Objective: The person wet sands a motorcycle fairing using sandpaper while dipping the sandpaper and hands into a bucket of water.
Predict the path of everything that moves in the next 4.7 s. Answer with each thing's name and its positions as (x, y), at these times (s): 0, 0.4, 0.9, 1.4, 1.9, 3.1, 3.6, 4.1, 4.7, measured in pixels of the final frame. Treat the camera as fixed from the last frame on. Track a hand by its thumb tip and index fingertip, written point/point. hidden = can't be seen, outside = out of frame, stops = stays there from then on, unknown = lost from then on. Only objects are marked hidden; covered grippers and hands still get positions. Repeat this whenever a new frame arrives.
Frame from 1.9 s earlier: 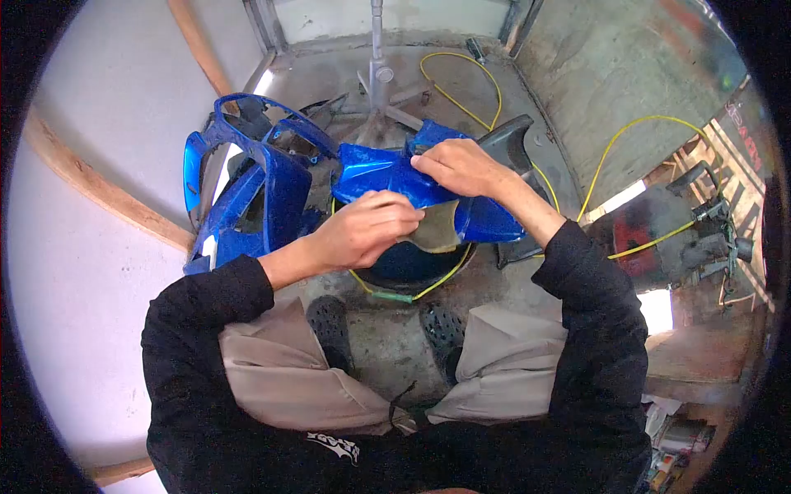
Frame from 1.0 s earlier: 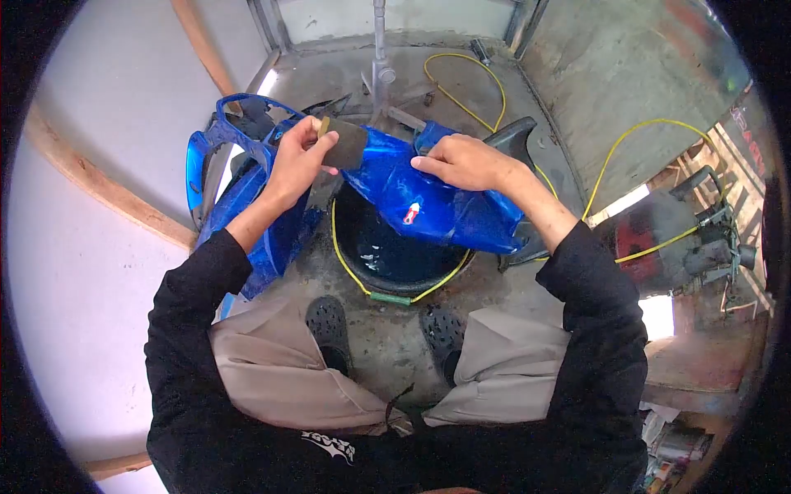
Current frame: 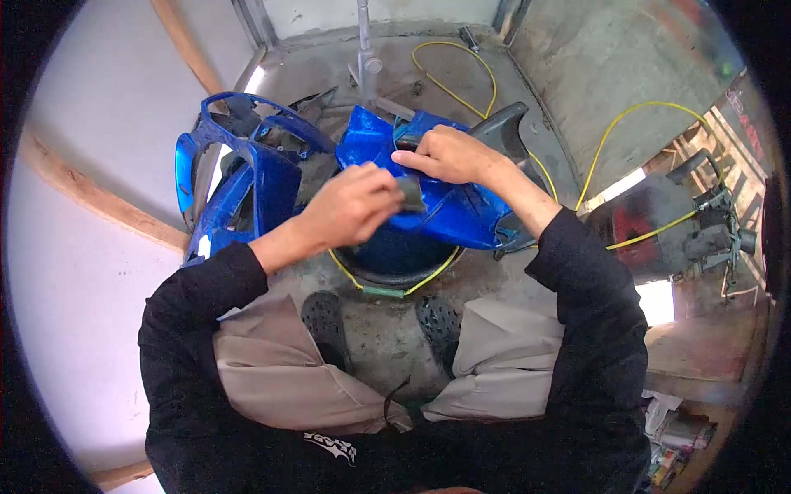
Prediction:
small blue motorcycle fairing with red sticker: (430, 185) (426, 184) (419, 184) (441, 170) (419, 180) (420, 182) (418, 180) (430, 190) (426, 201)
folded gray-green sandpaper: (407, 194) (384, 183) (430, 210) (358, 123) (376, 138) (407, 147) (403, 151) (420, 192) (425, 208)
left hand: (390, 216)/(399, 200) (369, 202)/(379, 187) (409, 230)/(430, 205) (351, 138)/(356, 124) (368, 168)/(375, 144) (397, 175)/(402, 164) (399, 172)/(401, 164) (420, 212)/(423, 204) (424, 222)/(423, 217)
right hand: (394, 158)/(437, 165) (401, 154)/(443, 164) (396, 162)/(435, 170) (436, 113)/(452, 145) (438, 126)/(413, 159) (434, 123)/(409, 158) (434, 125)/(407, 161) (427, 130)/(412, 172) (405, 150)/(415, 177)

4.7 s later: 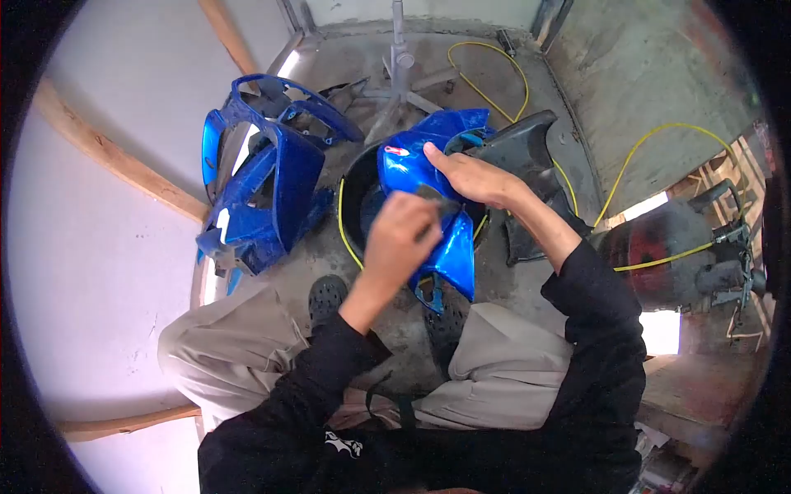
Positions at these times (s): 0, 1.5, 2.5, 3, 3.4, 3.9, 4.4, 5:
folded gray-green sandpaper: (435, 205) (410, 176) (409, 173) (427, 186) (434, 198) (416, 170) (408, 165) (437, 202)
left hand: (433, 219)/(432, 213) (421, 193)/(414, 187) (413, 193)/(409, 186) (423, 200)/(417, 195) (441, 218)/(434, 216) (428, 195)/(423, 189) (414, 176)/(408, 171) (433, 220)/(430, 215)
right hand: (420, 146)/(432, 174) (433, 145)/(437, 180) (436, 141)/(441, 179) (441, 137)/(434, 179) (439, 140)/(439, 168) (444, 143)/(442, 172) (445, 139)/(436, 174) (439, 143)/(439, 174)

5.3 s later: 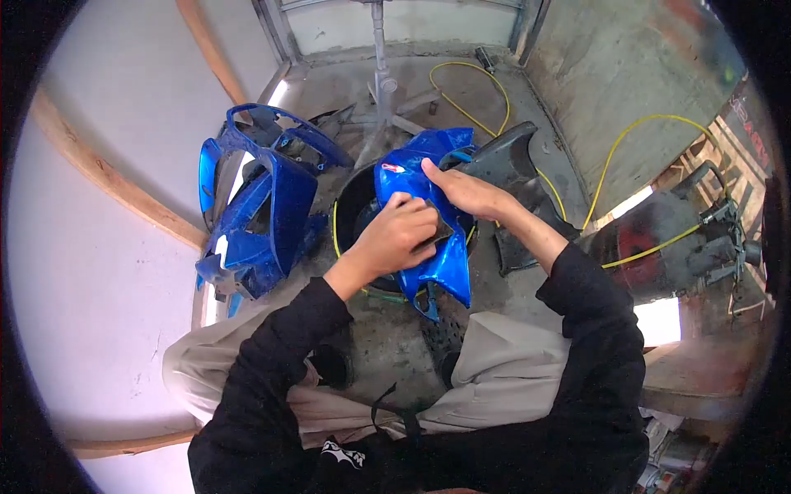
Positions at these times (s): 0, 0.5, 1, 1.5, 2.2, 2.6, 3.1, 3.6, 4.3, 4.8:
folded gray-green sandpaper: (436, 227) (418, 207) (408, 186) (387, 173) (435, 218) (396, 181) (391, 174) (405, 188) (385, 194) (390, 198)
left hand: (430, 249)/(425, 242) (420, 225)/(413, 220) (412, 206)/(405, 205) (393, 187)/(388, 183) (432, 224)/(421, 225) (411, 202)/(402, 202) (400, 189)/(393, 187) (407, 204)/(403, 202) (395, 202)/(390, 200) (400, 202)/(395, 192)
right hand: (423, 159)/(426, 183) (424, 159)/(426, 191) (425, 159)/(424, 195) (422, 163)/(426, 204) (428, 158)/(429, 188) (422, 160)/(423, 199) (424, 161)/(423, 204) (424, 164)/(424, 199) stops

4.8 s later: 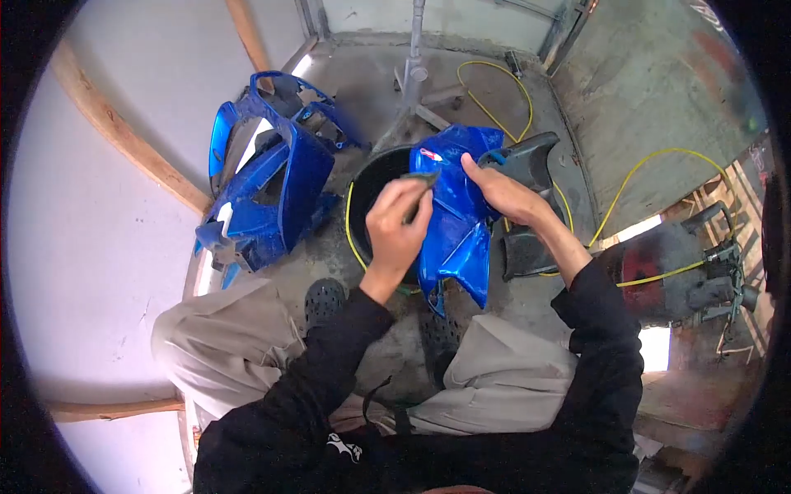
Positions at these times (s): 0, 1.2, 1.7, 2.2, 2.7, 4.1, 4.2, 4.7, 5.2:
folded gray-green sandpaper: (419, 186) (427, 188) (432, 170) (437, 174) (429, 176) (417, 167) (419, 147) (464, 205) (460, 209)
left hand: (429, 192)/(425, 181) (432, 211)/(428, 180) (432, 189)/(429, 161) (438, 192)/(435, 164) (429, 196)/(428, 166) (418, 187)/(415, 162) (419, 160)/(418, 140) (461, 228)/(468, 211) (447, 227)/(461, 217)
right hand: (462, 158)/(451, 191) (466, 155)/(452, 184) (468, 157)/(451, 185) (481, 147)/(460, 178) (463, 153)/(458, 180) (454, 162)/(455, 197) (456, 158)/(459, 188) (460, 154)/(462, 182) (464, 151)/(458, 183)

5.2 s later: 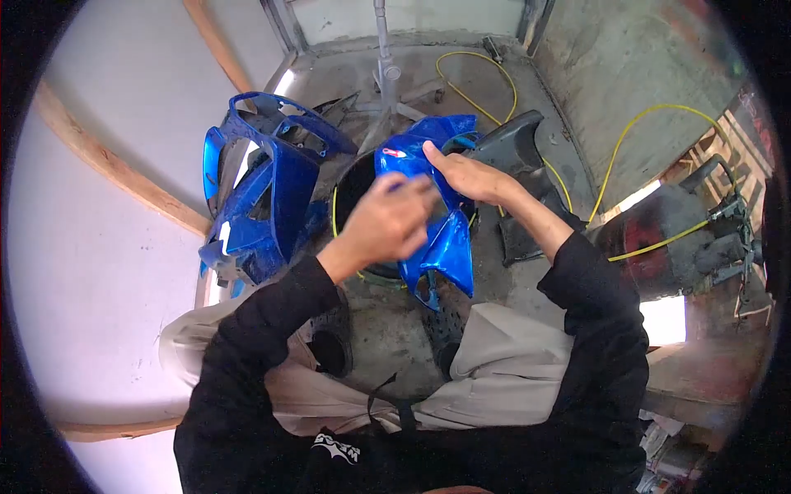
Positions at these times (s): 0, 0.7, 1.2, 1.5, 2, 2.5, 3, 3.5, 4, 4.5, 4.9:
folded gray-green sandpaper: (429, 198) (410, 167) (422, 181) (434, 193) (444, 212) (431, 197) (412, 171) (405, 167) (413, 178) (426, 208) (403, 164)
left hand: (419, 217)/(431, 206) (401, 191)/(408, 168) (415, 208)/(428, 192) (423, 217)/(433, 199) (425, 232)/(443, 223) (413, 222)/(431, 207) (397, 197)/(409, 180) (398, 182)/(411, 160) (403, 200)/(419, 183) (412, 225)/(431, 206) (396, 178)/(406, 155)
right hand: (424, 140)/(431, 173) (422, 149)/(434, 176) (423, 146)/(430, 185) (424, 145)/(450, 187) (430, 142)/(446, 180) (425, 144)/(436, 175) (424, 142)/(440, 179) (428, 142)/(443, 190) stops

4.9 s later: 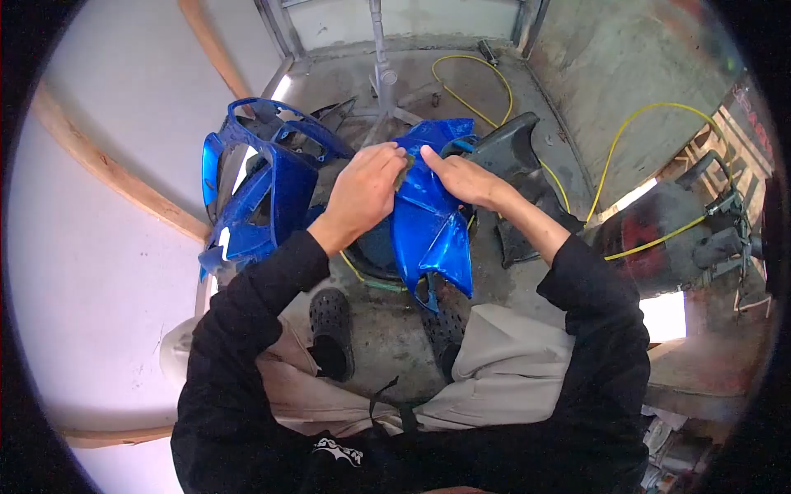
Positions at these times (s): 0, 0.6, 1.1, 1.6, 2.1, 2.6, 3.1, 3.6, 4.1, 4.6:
folded gray-green sandpaper: (402, 168) (407, 173) (423, 190) (431, 208) (425, 202) (394, 168) (392, 166) (394, 163) (419, 191) (422, 204)
left hand: (396, 181)/(405, 159) (406, 200)/(419, 177) (410, 216)/(425, 197) (421, 234)/(440, 221) (413, 227)/(430, 212) (393, 190)/(405, 172) (393, 194)/(404, 176) (390, 187)/(401, 166) (407, 218)/(422, 201) (415, 232)/(430, 220)

